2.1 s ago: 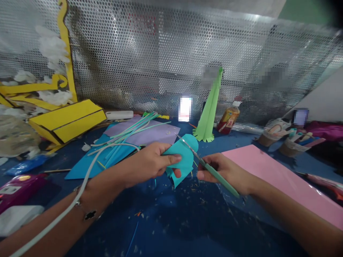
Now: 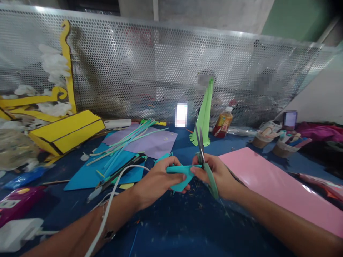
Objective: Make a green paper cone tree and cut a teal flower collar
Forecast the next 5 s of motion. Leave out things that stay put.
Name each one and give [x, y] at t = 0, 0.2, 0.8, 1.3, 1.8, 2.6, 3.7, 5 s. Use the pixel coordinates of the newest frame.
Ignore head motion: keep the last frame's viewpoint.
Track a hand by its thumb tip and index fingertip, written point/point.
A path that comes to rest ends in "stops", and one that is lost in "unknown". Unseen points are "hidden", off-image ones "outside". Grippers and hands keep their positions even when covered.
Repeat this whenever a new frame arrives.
green-handled scissors: [204, 161] [205, 157] [196, 171] [197, 171] [195, 172] hidden [197, 165] [197, 170]
teal paper flower cutout: [181, 173] [180, 169] [173, 159] [171, 160] [174, 165] [184, 178] [174, 163] [165, 158]
left hand: [193, 176]/[181, 172] [189, 171]/[177, 166] [183, 161]/[176, 161] [178, 168]/[171, 163] [182, 171]/[176, 168] [189, 166]/[183, 172] [184, 160]/[177, 157] [181, 165]/[170, 162]
right hand: [187, 173]/[195, 170] [192, 165]/[196, 165] [189, 181]/[196, 173] [193, 179]/[204, 177] [191, 188]/[200, 178] unknown

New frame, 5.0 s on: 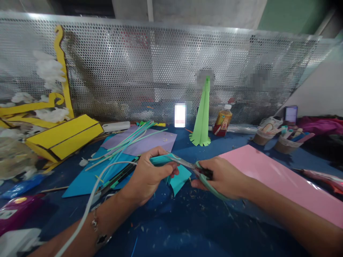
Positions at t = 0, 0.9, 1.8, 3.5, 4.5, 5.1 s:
green-handled scissors: [197, 170] [198, 176] [199, 166] [206, 155] [213, 158] [213, 158]
teal paper flower cutout: [163, 160] [176, 171] [176, 171] [185, 153] [204, 141] [203, 143]
left hand: [180, 166]/[169, 164] [182, 163]/[176, 168] [182, 162]/[175, 162] [188, 149]/[185, 146] [224, 122]/[207, 134] [214, 122]/[207, 130]
right hand: [192, 185]/[206, 180] [190, 190]/[197, 189] [189, 178]/[196, 174] [203, 165]/[203, 161] [209, 148]/[210, 144] [200, 153]/[208, 128]

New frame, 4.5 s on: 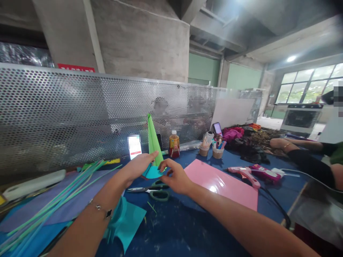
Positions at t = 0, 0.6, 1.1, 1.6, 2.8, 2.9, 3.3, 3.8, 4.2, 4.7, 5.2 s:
teal paper flower cutout: [153, 171] [153, 173] [152, 176] [157, 178] [158, 159] [158, 159] [151, 156] [150, 161] [155, 161] [153, 165] [157, 164]
left hand: [163, 152]/[156, 163] [159, 151]/[156, 159] [160, 148]/[160, 165] [164, 154]/[165, 170] [164, 161]/[161, 162] [158, 159]/[159, 160] [137, 152]/[145, 148] [136, 149]/[146, 146] [150, 151]/[155, 152] [157, 160]/[158, 159] [161, 173]/[161, 176]
right hand: [160, 177]/[160, 172] [153, 184]/[156, 157] [161, 165]/[164, 164] [167, 157]/[171, 154] [159, 167]/[164, 171] [164, 161]/[167, 165] [169, 156]/[172, 160] [171, 158]/[175, 161] [166, 168]/[170, 164] [157, 181]/[148, 175] [160, 167]/[167, 155]

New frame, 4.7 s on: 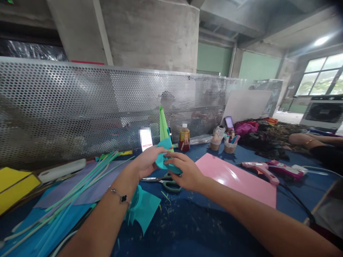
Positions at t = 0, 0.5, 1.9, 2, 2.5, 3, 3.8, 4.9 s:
green-handled scissors: [166, 183] [166, 183] [166, 181] [165, 180] [166, 166] [165, 181] [158, 187] [162, 193]
teal paper flower cutout: [166, 157] [170, 156] [141, 193] [141, 192] [131, 186] [130, 188] [124, 192] [130, 193]
left hand: [170, 152]/[171, 151] [175, 164]/[174, 168] [149, 187]/[144, 186] [147, 184]/[142, 184] [137, 180]/[126, 179] [142, 184]/[131, 179] [142, 187]/[133, 185] [143, 189]/[133, 192]
right hand: [170, 173]/[162, 166] [174, 159]/[180, 147] [172, 186]/[167, 180] [172, 185]/[166, 175] [166, 170]/[162, 170] [158, 197]/[162, 176] [157, 209]/[159, 183] [161, 211]/[169, 193]

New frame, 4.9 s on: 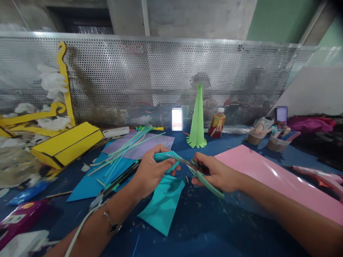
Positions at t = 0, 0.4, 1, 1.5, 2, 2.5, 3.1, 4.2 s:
green-handled scissors: [194, 168] [195, 170] [193, 170] [193, 172] [197, 152] [197, 161] hidden hidden
teal paper flower cutout: [168, 159] [170, 161] [171, 162] [177, 165] [173, 162] [171, 160] [183, 165] [187, 153]
left hand: [180, 159]/[170, 159] [179, 157]/[170, 159] [180, 157]/[172, 158] [183, 159]/[177, 163] [171, 150]/[174, 155] [185, 161]/[176, 147] [175, 150]/[183, 158] [196, 179]/[188, 152]
right hand: [191, 183]/[199, 170] [189, 186]/[198, 172] [186, 184]/[197, 172] [181, 185]/[196, 175] [195, 160]/[201, 157] [197, 161]/[191, 151] [195, 170]/[186, 174] [190, 167]/[188, 170]

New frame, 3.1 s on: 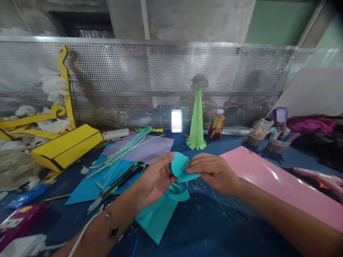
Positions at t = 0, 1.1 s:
teal paper flower cutout: [182, 168] [186, 155]
left hand: [174, 152]/[182, 160] [195, 182]/[187, 154]

